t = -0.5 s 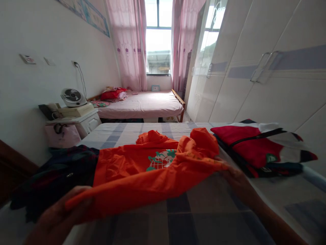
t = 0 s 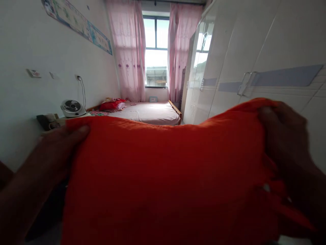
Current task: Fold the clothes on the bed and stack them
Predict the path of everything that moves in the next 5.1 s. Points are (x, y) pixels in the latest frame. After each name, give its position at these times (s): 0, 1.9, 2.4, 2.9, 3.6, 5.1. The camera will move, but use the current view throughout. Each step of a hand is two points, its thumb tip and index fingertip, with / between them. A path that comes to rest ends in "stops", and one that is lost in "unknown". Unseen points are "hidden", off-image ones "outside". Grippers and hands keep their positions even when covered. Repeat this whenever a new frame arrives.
orange hooded jacket: (168, 180) (163, 177) (160, 116) (161, 160) (164, 171) (163, 177)
left hand: (90, 129)/(95, 127) (128, 150)/(128, 152) (112, 98)/(115, 100) (121, 167)/(123, 170) (121, 174)/(118, 172) (131, 146)/(133, 143)

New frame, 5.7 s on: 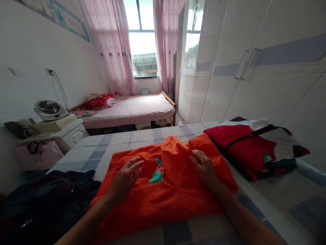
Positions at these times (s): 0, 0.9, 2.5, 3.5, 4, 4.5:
orange hooded jacket: (166, 182) (168, 180) (164, 185) (158, 186) (161, 179) (162, 181)
left hand: (141, 168)/(145, 162) (147, 150)/(148, 148) (166, 207)/(171, 181) (168, 206)/(171, 179) (164, 206)/(171, 179) (165, 204)/(171, 180)
right hand: (190, 156)/(187, 153) (183, 174)/(180, 163) (188, 146)/(187, 149) (182, 149)/(178, 148) (182, 129)/(175, 124) (191, 143)/(193, 144)

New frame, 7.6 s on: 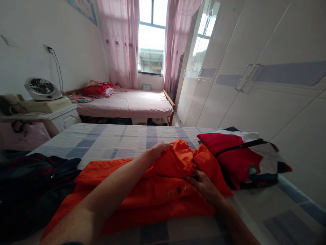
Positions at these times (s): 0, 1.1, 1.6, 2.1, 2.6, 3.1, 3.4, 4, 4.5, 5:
orange hooded jacket: (155, 187) (147, 185) (147, 186) (145, 190) (145, 188) (145, 190) (150, 187) (152, 186) (107, 188) (113, 196)
left hand: (174, 141)/(174, 144) (121, 196)/(124, 192) (134, 201)/(139, 178) (133, 199)/(137, 179) (133, 199)/(137, 180) (146, 198)/(152, 181) (152, 196)/(155, 177) (152, 191)/(151, 174) (102, 188)/(124, 180) outside/(88, 224)
right hand: (186, 176)/(185, 177) (179, 155)/(176, 156) (167, 173)/(163, 164) (207, 162)/(204, 160) (182, 187)/(177, 177) (194, 173)/(195, 160) (213, 167)/(215, 162) (205, 176)/(204, 165) (91, 181)/(82, 167) (126, 147)/(130, 140)

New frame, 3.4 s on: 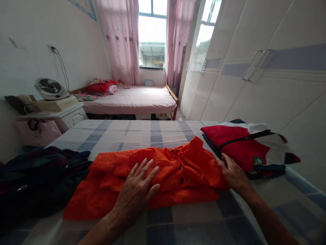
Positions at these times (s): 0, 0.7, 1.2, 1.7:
orange hooded jacket: (155, 177) (156, 176) (116, 176) (121, 183)
left hand: (157, 184)/(159, 167) (156, 179)/(156, 165) (111, 175)/(130, 169) (75, 223)/(101, 207)
right hand: (216, 158)/(218, 154) (208, 165)/(207, 156) (100, 169)/(92, 156) (131, 139)/(135, 133)

